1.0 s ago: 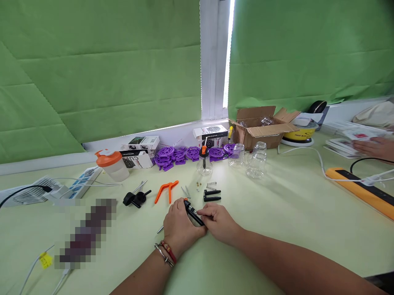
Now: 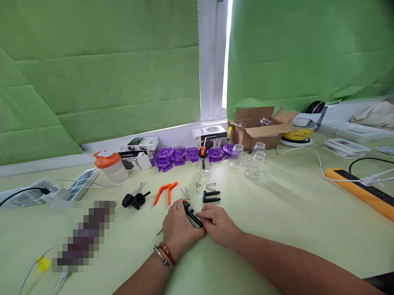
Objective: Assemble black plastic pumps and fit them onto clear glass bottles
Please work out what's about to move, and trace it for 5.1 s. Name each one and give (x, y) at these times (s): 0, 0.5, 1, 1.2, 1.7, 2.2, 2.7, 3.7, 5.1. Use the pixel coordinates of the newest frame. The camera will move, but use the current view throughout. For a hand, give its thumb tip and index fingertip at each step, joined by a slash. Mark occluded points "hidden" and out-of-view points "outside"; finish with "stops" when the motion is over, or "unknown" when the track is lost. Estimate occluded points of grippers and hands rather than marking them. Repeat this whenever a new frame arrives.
black pump head with metal spout: (187, 206) (187, 205) (186, 205) (186, 205) (186, 205) (186, 206) (183, 207) (169, 208) (169, 208)
black pump cylinder: (196, 220) (197, 219) (197, 219) (197, 219) (197, 219) (199, 222) (197, 223) (220, 209) (211, 206)
left hand: (202, 223)/(187, 203) (201, 223)/(187, 203) (201, 223)/(187, 203) (202, 224)/(186, 202) (203, 225)/(187, 202) (205, 230)/(186, 202) (200, 230)/(183, 203) (201, 219)/(198, 205) (198, 212)/(204, 219)
right hand: (203, 217)/(197, 226) (204, 217)/(198, 224) (205, 216)/(197, 222) (205, 216)/(197, 222) (206, 215)/(197, 217) (218, 229)/(205, 223) (199, 212)/(199, 213) (218, 209)/(216, 213) (216, 201)/(215, 210)

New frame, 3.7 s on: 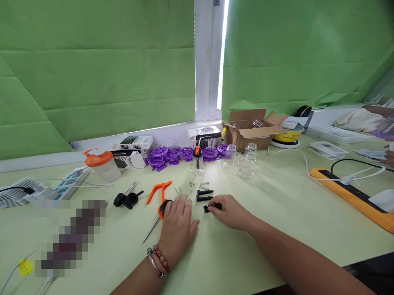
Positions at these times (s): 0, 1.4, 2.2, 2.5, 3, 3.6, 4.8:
black pump cylinder: (212, 207) (205, 205) stops
small metal spring: hidden (201, 211) (202, 203) (206, 184) (205, 184) hidden (203, 182)
left hand: (194, 218)/(192, 203) (192, 211)/(197, 217) (192, 207)/(201, 211) (189, 202)/(195, 196) (189, 204)/(194, 199) (180, 199)/(186, 193) (159, 193)/(159, 198)
right hand: (211, 208)/(209, 212) (209, 200)/(208, 208) (201, 205)/(200, 209) (210, 185)/(208, 190) (211, 185)/(209, 184) (201, 184)/(198, 186) (207, 181)/(201, 178)

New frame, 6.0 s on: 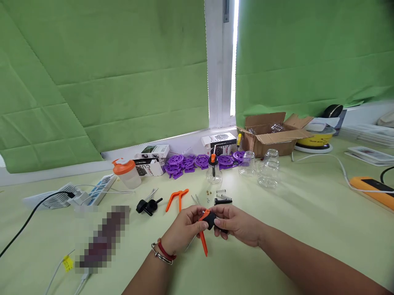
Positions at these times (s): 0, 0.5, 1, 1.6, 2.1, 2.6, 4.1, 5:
black pump head with metal spout: (210, 220) (209, 219) (211, 221) (215, 228) (218, 232) (204, 210) (219, 194) (116, 202)
orange pump lever: (201, 233) (203, 230) (204, 227) (207, 228) (208, 232) (197, 222) (177, 196) (167, 199)
left hand: (211, 227)/(210, 214) (206, 216)/(207, 211) (211, 222)/(211, 213) (223, 240)/(218, 222) (224, 244)/(224, 228) (209, 221)/(207, 206) (176, 190)/(177, 196) (124, 196)/(119, 196)
right hand: (214, 221)/(207, 218) (217, 221)/(210, 215) (218, 233)/(213, 216) (222, 253)/(215, 217) (217, 214)/(217, 221) (216, 216)/(217, 226) (223, 204)/(222, 211) (196, 210)/(193, 218)

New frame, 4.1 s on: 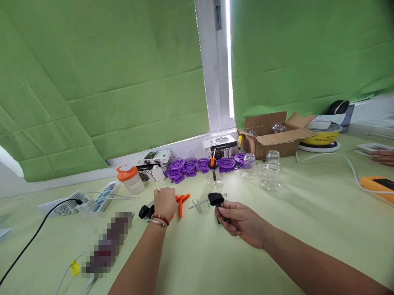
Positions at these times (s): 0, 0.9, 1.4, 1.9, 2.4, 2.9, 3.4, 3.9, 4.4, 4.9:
black pump head with metal spout: (215, 199) (117, 208) (142, 210) (147, 210) (141, 208) stops
orange pump lever: (177, 202) (167, 204) stops
clear glass bottle: (215, 179) (215, 179) (215, 179) (214, 180) (201, 205) (195, 276) (191, 274) (193, 272) (192, 270) (190, 270)
black pump with orange lever: (213, 164) (213, 164) (213, 164) (212, 165) (196, 183) (187, 241) (183, 235) (183, 233) (181, 231) (181, 231)
left hand: (176, 195)/(177, 202) (125, 202)/(122, 202) (141, 201)/(142, 201) (146, 196)/(149, 201) (174, 202)/(165, 180) (195, 226)/(198, 225) (191, 219)/(193, 221) (191, 219)/(192, 219) (188, 216)/(190, 218) (187, 217)/(189, 217)
right hand: (220, 210)/(219, 217) (196, 216)/(193, 223) (197, 217)/(196, 220) (208, 173)/(216, 163) (193, 202)/(205, 189) (214, 204)/(217, 220) (211, 215)/(214, 214) (211, 205)/(215, 209) (209, 209)/(212, 208) unknown

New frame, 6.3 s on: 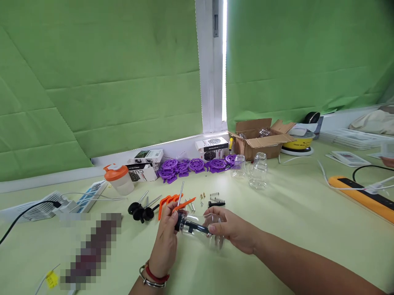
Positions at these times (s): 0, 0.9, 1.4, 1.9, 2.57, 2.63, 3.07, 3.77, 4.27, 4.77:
clear glass bottle: (206, 229) (206, 218) (204, 217) (205, 220) (238, 178) (237, 175) (236, 180) (239, 174) stops
black pump with orange lever: (180, 221) hidden hidden hidden (169, 214) (170, 214) (172, 216) (181, 223) (183, 208) (188, 210)
right hand: (209, 231)/(206, 219) (214, 209)/(206, 202) (211, 220)/(207, 202) (214, 215)/(208, 201) (235, 190)/(244, 171) (236, 186)/(246, 173) (233, 189)/(242, 177) (201, 232)/(199, 234) (199, 223)/(197, 238) (201, 223)/(200, 238)

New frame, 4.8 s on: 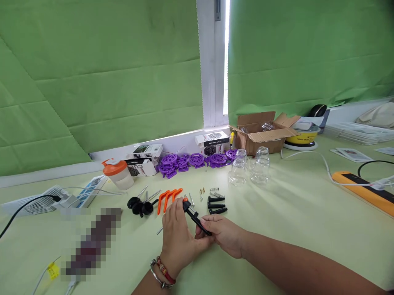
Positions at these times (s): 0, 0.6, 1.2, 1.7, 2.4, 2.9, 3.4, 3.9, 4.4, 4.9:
black pump with orange lever: (187, 206) (188, 210) (189, 210) (191, 214) (188, 213) (188, 212) (189, 213) (188, 212) (178, 208) (174, 207)
left hand: (207, 233)/(184, 197) (205, 230)/(188, 202) (205, 229)/(187, 204) (209, 234)/(191, 207) (206, 230)/(188, 211) (206, 227)/(188, 211) (206, 227)/(187, 211) (208, 230)/(187, 210) (194, 228)/(176, 199) (192, 226)/(172, 198)
right hand: (200, 219)/(199, 233) (199, 221)/(199, 233) (197, 220)/(200, 234) (199, 224)/(196, 228) (208, 226)/(202, 232) (206, 223)/(203, 231) (208, 223)/(205, 232) (210, 217)/(205, 225) (213, 236)/(200, 223) (206, 221)/(199, 208)

